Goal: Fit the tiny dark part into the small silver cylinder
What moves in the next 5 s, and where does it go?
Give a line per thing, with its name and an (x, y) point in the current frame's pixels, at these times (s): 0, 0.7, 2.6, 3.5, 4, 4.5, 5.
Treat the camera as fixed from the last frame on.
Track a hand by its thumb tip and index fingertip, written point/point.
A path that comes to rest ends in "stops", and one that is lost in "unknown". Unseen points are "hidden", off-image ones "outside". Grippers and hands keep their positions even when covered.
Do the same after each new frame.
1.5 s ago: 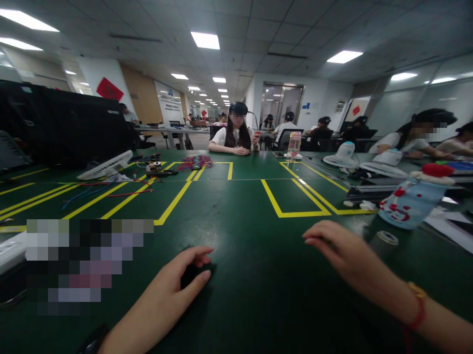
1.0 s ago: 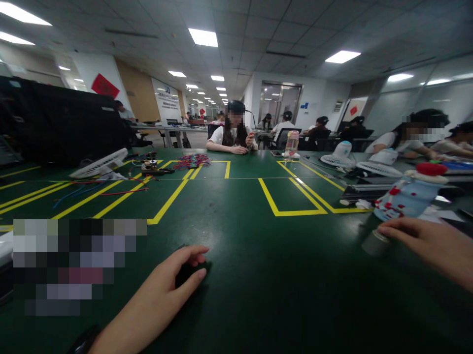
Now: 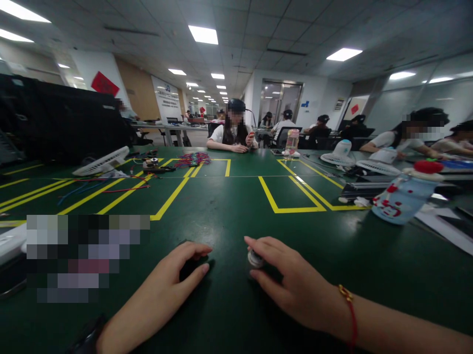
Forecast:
small silver cylinder: (255, 260) (255, 265) (379, 237) (379, 237) (379, 238) (262, 268) (260, 270)
tiny dark part: hidden (242, 251) hidden hidden hidden hidden (257, 264)
left hand: (208, 264)/(212, 251) (240, 254)/(245, 259) unknown
right hand: (259, 276)/(245, 241) (256, 284)/(250, 249) (311, 254)/(310, 253) (389, 228)/(387, 228) (380, 241)/(382, 225) (267, 288)/(261, 259) (254, 300)/(255, 259)

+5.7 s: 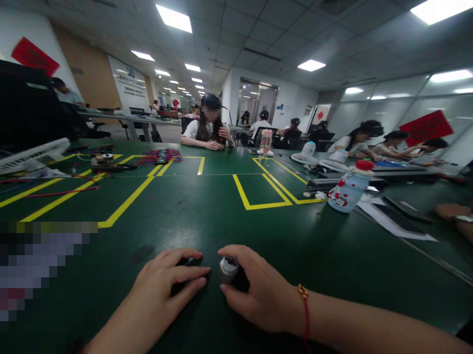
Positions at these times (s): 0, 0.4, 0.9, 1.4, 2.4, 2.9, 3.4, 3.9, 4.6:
small silver cylinder: (228, 269) (313, 227) (334, 233) (323, 234) (323, 234) (211, 271) (215, 268) (219, 268) (339, 231)
tiny dark part: (208, 274) (203, 278) (203, 278) hidden hidden hidden hidden (209, 281) (202, 282)
left hand: (203, 279)/(212, 269) (159, 272)/(170, 256) (159, 268)/(170, 260) (157, 272)/(165, 265) (162, 266)/(170, 263) (166, 270)/(174, 264) (216, 257)/(225, 263) (203, 279)/(210, 279) (165, 266)/(175, 259)
right hand: (229, 291)/(221, 252) (308, 235)/(308, 217) (325, 235)/(331, 220) (205, 287)/(202, 282) unknown

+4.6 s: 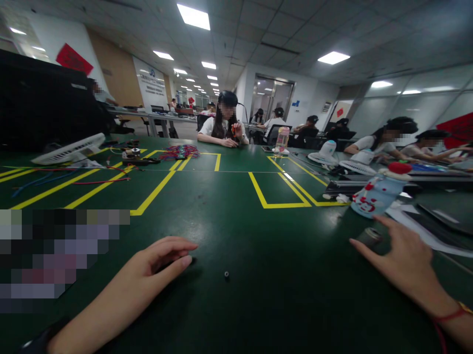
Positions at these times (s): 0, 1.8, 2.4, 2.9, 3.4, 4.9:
small silver cylinder: (368, 238) (369, 240) (236, 265) (241, 261) (242, 263) (359, 238)
left hand: (193, 256)/(200, 250) (192, 254)/(197, 255) (195, 257)/(201, 255) (241, 249)/(247, 253) (230, 269)/(231, 273) (189, 256)/(193, 252)
right hand: (358, 241)/(371, 219) (368, 243)/(370, 225) (239, 284)/(223, 250) (239, 286)/(239, 232) (244, 283)/(232, 248) unknown

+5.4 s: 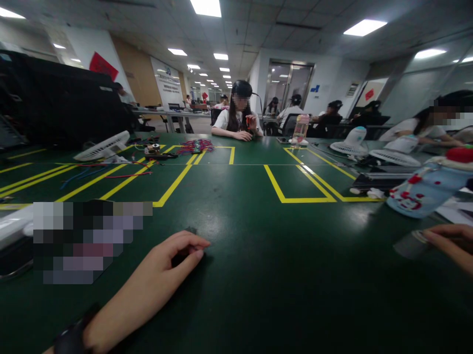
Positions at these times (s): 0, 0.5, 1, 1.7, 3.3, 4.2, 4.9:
small silver cylinder: (411, 244) (324, 248) (264, 250) (280, 248) (393, 233) (280, 249) (257, 248)
tiny dark part: hidden hidden hidden (247, 255) hidden hidden (249, 233)
left hand: (206, 250)/(210, 246) (213, 251)/(220, 250) (259, 252)/(265, 244) (244, 258)/(252, 250) (212, 250)/(216, 251) (213, 252)/(217, 254) (246, 239)/(253, 240)

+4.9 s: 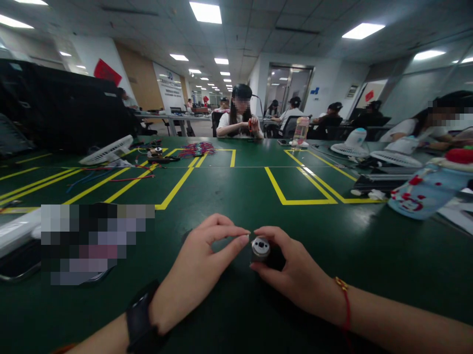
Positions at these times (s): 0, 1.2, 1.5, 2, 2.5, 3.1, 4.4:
small silver cylinder: (259, 250) (383, 236) (383, 236) (383, 236) (383, 236) (267, 250) (393, 236)
tiny dark part: (251, 235) hidden hidden hidden hidden hidden (247, 261)
left hand: (248, 240)/(255, 242) (217, 251)/(225, 242) (218, 250)/(225, 247) (217, 251)/(224, 248) (218, 254)/(224, 254) (220, 253)/(228, 246) (210, 250)/(215, 238)
right hand: (258, 268)/(256, 234) (247, 265)/(243, 258) (349, 215)/(344, 210) (395, 225)/(396, 224) (400, 231)/(386, 221) (276, 262)/(265, 234) (373, 233)/(401, 211)

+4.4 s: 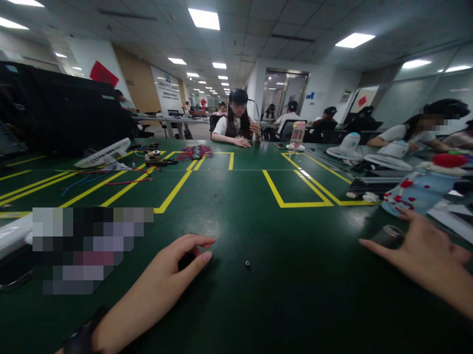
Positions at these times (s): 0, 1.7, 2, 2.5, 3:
small silver cylinder: (387, 237) (377, 233) (276, 257) (260, 256) (283, 247)
left hand: (209, 253)/(214, 242) (213, 260)/(220, 257) (214, 260)/(221, 256) (258, 249)/(266, 246) (243, 266)/(251, 254)
right hand: (368, 235)/(394, 213) (370, 235)/(362, 216) (285, 262)/(266, 237) (260, 276)/(259, 238) (289, 260)/(283, 229)

